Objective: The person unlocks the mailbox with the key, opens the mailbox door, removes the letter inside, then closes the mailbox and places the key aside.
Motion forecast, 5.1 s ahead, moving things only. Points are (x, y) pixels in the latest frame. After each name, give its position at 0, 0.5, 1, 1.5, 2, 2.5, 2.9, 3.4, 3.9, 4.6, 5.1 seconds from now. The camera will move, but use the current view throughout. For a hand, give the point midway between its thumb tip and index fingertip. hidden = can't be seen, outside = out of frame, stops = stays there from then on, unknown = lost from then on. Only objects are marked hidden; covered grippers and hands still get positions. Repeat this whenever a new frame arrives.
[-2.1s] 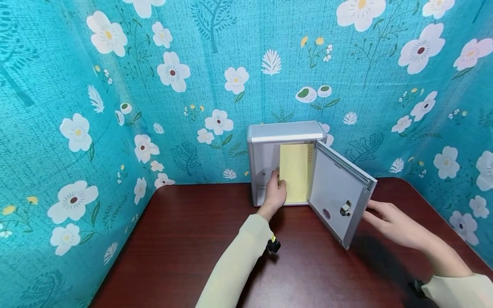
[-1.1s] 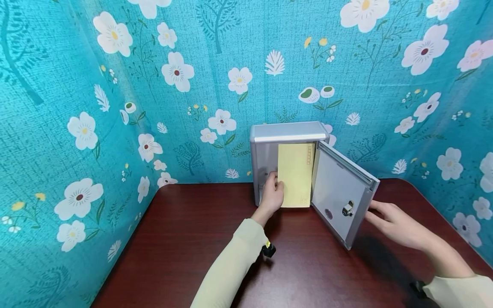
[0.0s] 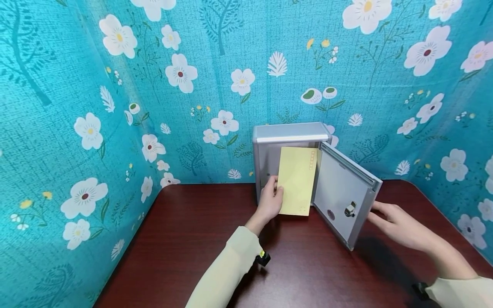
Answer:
yellow envelope: (297, 181) (296, 184) (293, 183) (295, 191) (291, 212) (289, 219) (289, 222) (289, 224) stops
left hand: (287, 182) (285, 185) (285, 188) (287, 201) (290, 221) (288, 227) (287, 231) (288, 233) (288, 235) (288, 237) (288, 239)

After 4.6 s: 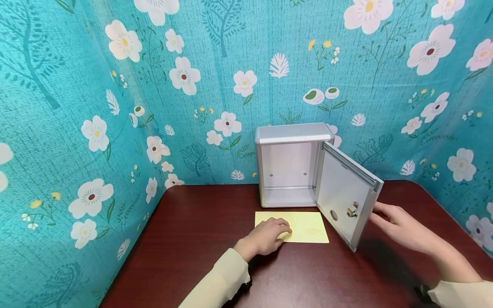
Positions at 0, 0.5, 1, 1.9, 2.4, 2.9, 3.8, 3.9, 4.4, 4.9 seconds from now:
silver mailbox door with red characters: (347, 195) (345, 196) (343, 196) (338, 197) (335, 197) (335, 197) (334, 197) (333, 197) (327, 197) (321, 196)
black-headed keys: hidden hidden hidden hidden (349, 222) (348, 222) (347, 222) (346, 221) (337, 221) (329, 219)
left hand: (292, 238) (292, 240) (295, 233) (273, 179) (267, 170) stops
right hand: (366, 208) (363, 208) (360, 210) (353, 212) (349, 215) (349, 215) (348, 216) (347, 216) (339, 218) (332, 219)

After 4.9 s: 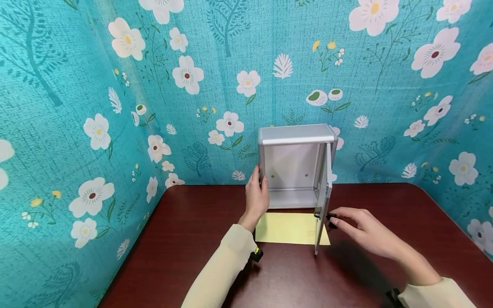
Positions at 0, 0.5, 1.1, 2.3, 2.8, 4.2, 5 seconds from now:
silver mailbox door with red characters: (324, 198) (318, 196) (311, 193) (305, 189) (303, 188) (298, 183) (297, 181)
black-headed keys: (331, 222) (322, 220) (310, 217) (298, 213) (294, 209) (284, 196) (280, 192)
right hand: (334, 222) (323, 217) (310, 215) (299, 209) (295, 206) (284, 196) (282, 191)

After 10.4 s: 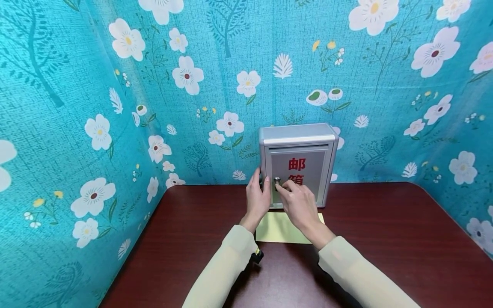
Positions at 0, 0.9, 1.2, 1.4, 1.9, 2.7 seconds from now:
black-headed keys: (279, 183) (302, 195) (315, 202) (322, 206) (332, 216) hidden
right hand: (282, 189) (308, 197) (321, 203) (327, 207) (337, 215) unknown

